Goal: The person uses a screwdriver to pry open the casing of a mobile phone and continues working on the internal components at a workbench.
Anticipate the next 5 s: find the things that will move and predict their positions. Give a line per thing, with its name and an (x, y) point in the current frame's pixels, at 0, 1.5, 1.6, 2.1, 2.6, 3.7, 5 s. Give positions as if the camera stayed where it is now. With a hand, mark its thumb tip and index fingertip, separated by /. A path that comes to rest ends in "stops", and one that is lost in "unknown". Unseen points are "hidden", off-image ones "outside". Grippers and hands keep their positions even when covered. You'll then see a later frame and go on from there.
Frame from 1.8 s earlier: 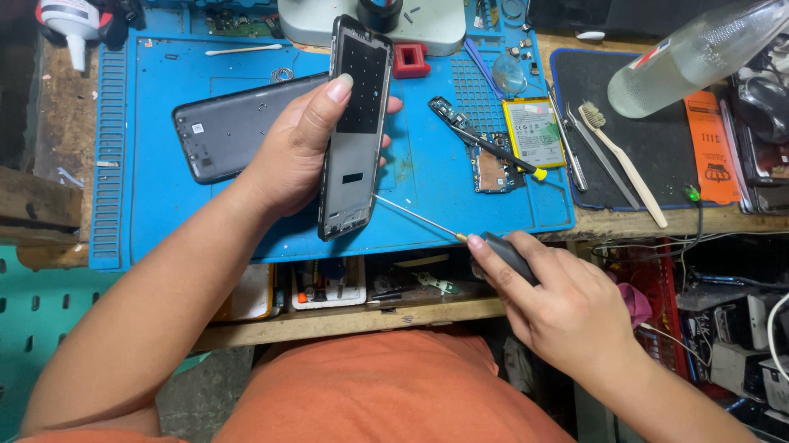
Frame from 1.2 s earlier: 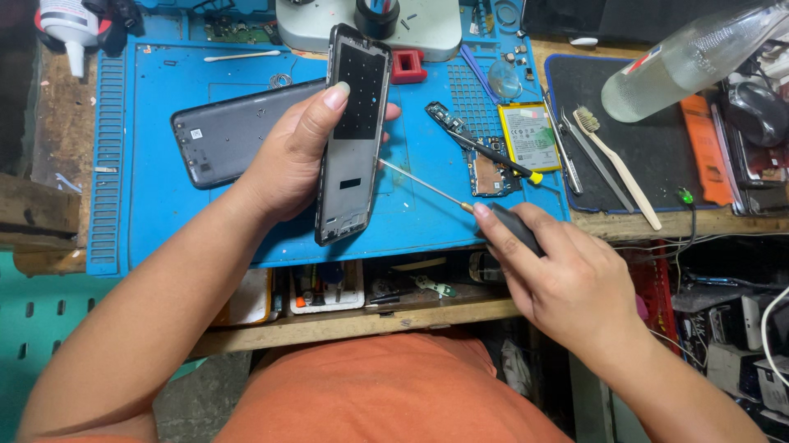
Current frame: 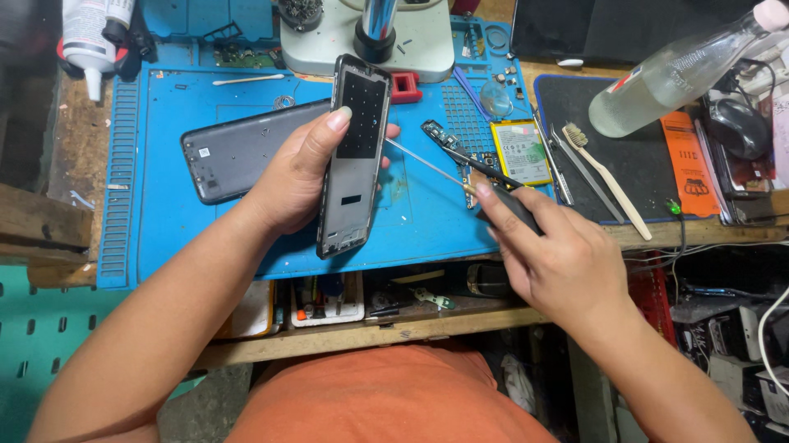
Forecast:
stripped black and gray phone frame: (354, 156) (358, 172) stops
black-handled long screwdriver: (478, 193) (496, 176) (497, 174) (497, 175) (494, 185) (490, 201) (492, 198)
left hand: (341, 112)/(386, 123) (351, 125)/(395, 146) (353, 127)/(396, 147) (352, 127)/(394, 144) (349, 126)/(392, 139) (346, 126)/(384, 147) (347, 127)/(393, 142)
right hand: (498, 234)/(477, 186) (512, 218)/(496, 170) (513, 216)/(499, 169) (512, 218)/(498, 170) (509, 227)/(493, 179) (506, 242)/(491, 196) (508, 237)/(495, 193)

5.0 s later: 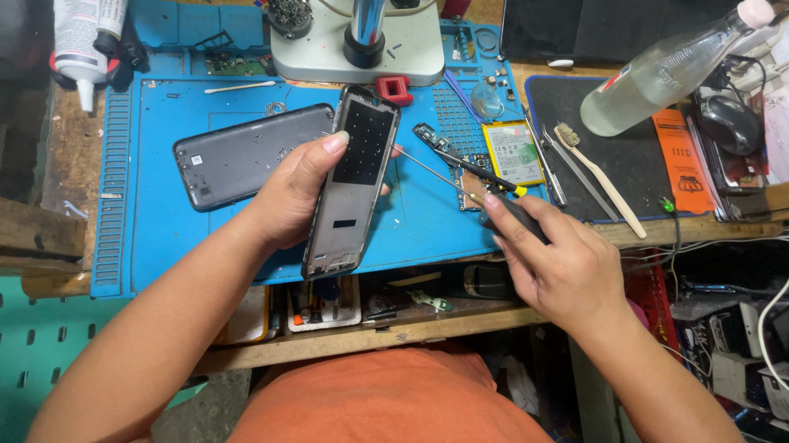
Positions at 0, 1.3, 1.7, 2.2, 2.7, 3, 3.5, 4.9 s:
black-handled long screwdriver: (485, 203) (476, 221) (472, 226) (472, 226) (471, 229) (471, 226) (471, 226) (468, 232)
left hand: (339, 137)/(386, 149) (332, 132)/(384, 136) stops
right hand: (501, 240)/(487, 198) (493, 257)/(477, 217) (491, 259)/(472, 222) (491, 261)/(473, 221) (488, 262)/(471, 223) (488, 259)/(471, 222) (489, 262)/(472, 223) (485, 264)/(468, 228)

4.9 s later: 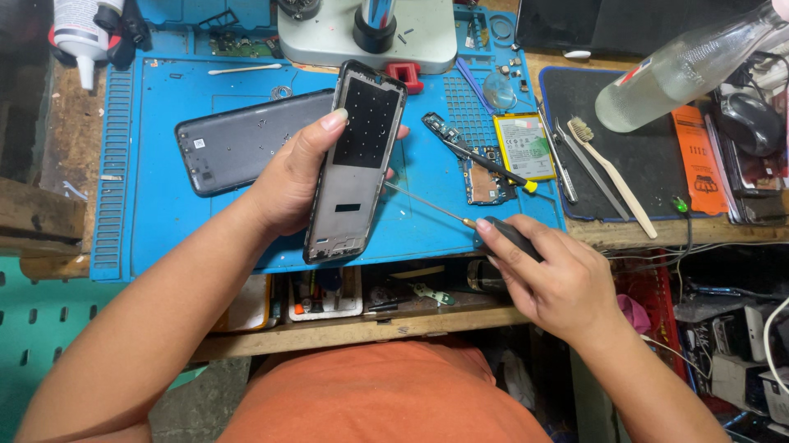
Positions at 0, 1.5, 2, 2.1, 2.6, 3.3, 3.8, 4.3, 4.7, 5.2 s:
black-handled long screwdriver: (478, 228) (475, 237) (473, 244) (475, 240) (477, 233) (469, 248) (466, 255) (463, 261) (460, 267) (461, 268)
right hand: (495, 260)/(479, 223) (495, 271)/(474, 234) (497, 277)/(471, 241) (498, 275)/(473, 238) (500, 270)/(476, 232) (494, 281)/(468, 245) (498, 290)/(466, 252) (500, 299)/(464, 262) (497, 305)/(459, 268) (499, 306)/(460, 269)

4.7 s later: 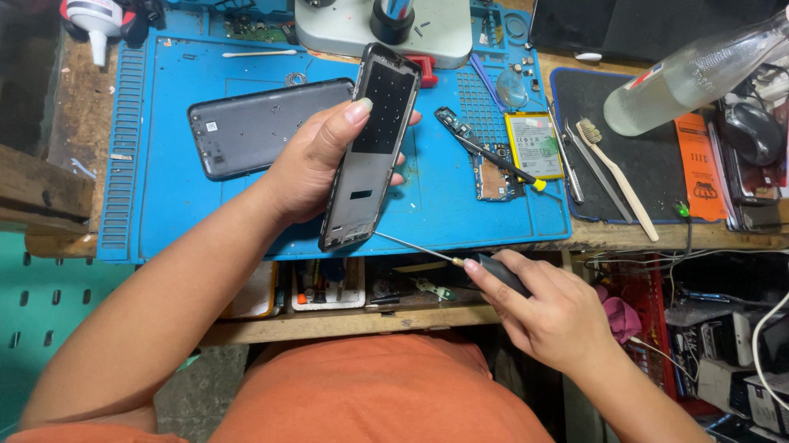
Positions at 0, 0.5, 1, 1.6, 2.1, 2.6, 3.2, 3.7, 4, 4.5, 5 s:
stripped black and gray phone frame: (370, 149) (370, 150) (369, 165) (327, 176) stops
left hand: (362, 104)/(407, 105) (358, 113)/(409, 106) (369, 227)/(377, 98) (338, 247)/(346, 128) (334, 245)/(339, 116) (335, 249)/(339, 125) (337, 247)/(339, 128) stops

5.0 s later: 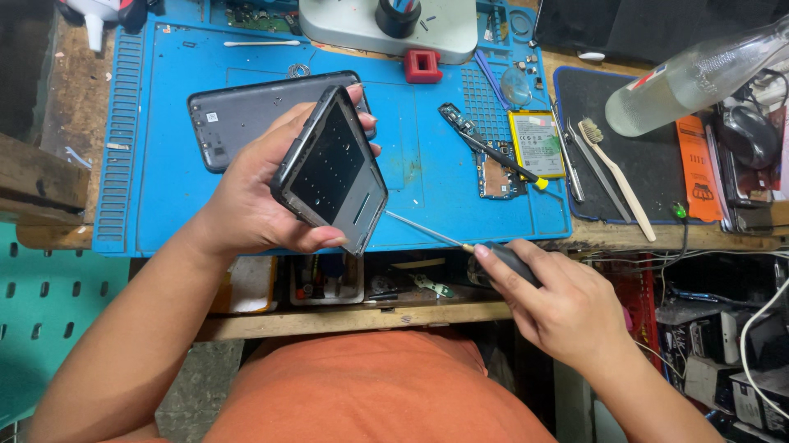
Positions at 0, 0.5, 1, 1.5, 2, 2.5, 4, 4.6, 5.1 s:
stripped black and gray phone frame: (333, 172) (330, 170) (329, 168) (330, 166) (331, 170) (328, 171) (352, 261) (348, 260) (296, 219)
black-handled long screwdriver: (477, 251) (474, 256) (466, 272) (471, 257) (476, 242) (474, 249) (475, 272) (477, 261) (468, 249)
left hand: (344, 246)/(354, 121) (342, 245)/(351, 118) (342, 244)/(347, 115) (342, 244)/(346, 106) (343, 247)/(344, 107) (340, 247)/(340, 102) (358, 315)/(329, 294) (351, 308)/(324, 283) (288, 283)/(250, 195)
right hand: (514, 293)/(478, 250) (511, 296)/(474, 253) (499, 305)/(466, 270) (499, 292)/(473, 256) (503, 277)/(477, 239) (500, 283)/(474, 244) (502, 310)/(477, 269) (512, 298)/(479, 260) (512, 281)/(468, 248)

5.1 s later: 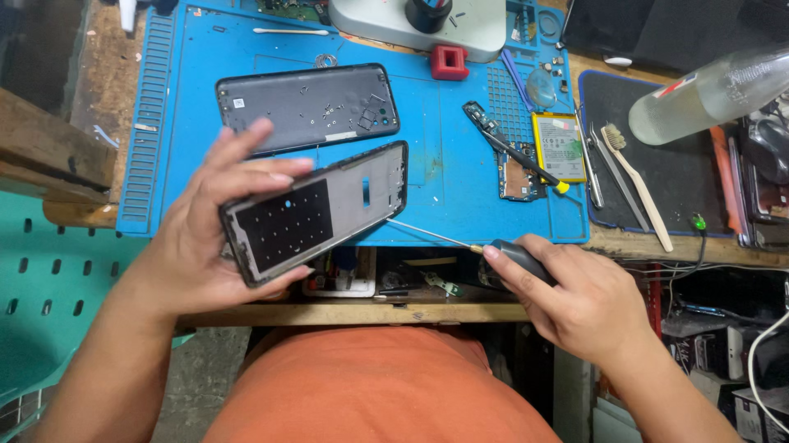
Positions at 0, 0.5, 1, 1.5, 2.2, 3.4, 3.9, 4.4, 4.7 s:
stripped black and gray phone frame: (319, 210) (312, 205) (307, 204) (312, 204) (340, 210) (356, 216) (365, 219) (355, 211) (336, 197)
black-handled long screwdriver: (486, 251) (482, 235) (473, 233) (465, 238) (474, 264) (491, 249) (480, 267) (481, 246) (475, 222)
left hand: (305, 274)/(277, 184) (259, 264)/(262, 175) (257, 262)/(259, 174) (266, 262)/(257, 176) (342, 268)/(292, 217) (354, 267)/(317, 246) (355, 263)/(333, 251) (342, 258)/(317, 231) (313, 254)/(287, 200)
right hand: (528, 286)/(487, 250) (515, 258)/(483, 234) (505, 255)/(474, 231) (499, 262)/(464, 237) (495, 298)/(477, 261) (508, 282)/(493, 241) (510, 302)/(482, 265) (517, 276)/(482, 246) (513, 249)/(477, 222)

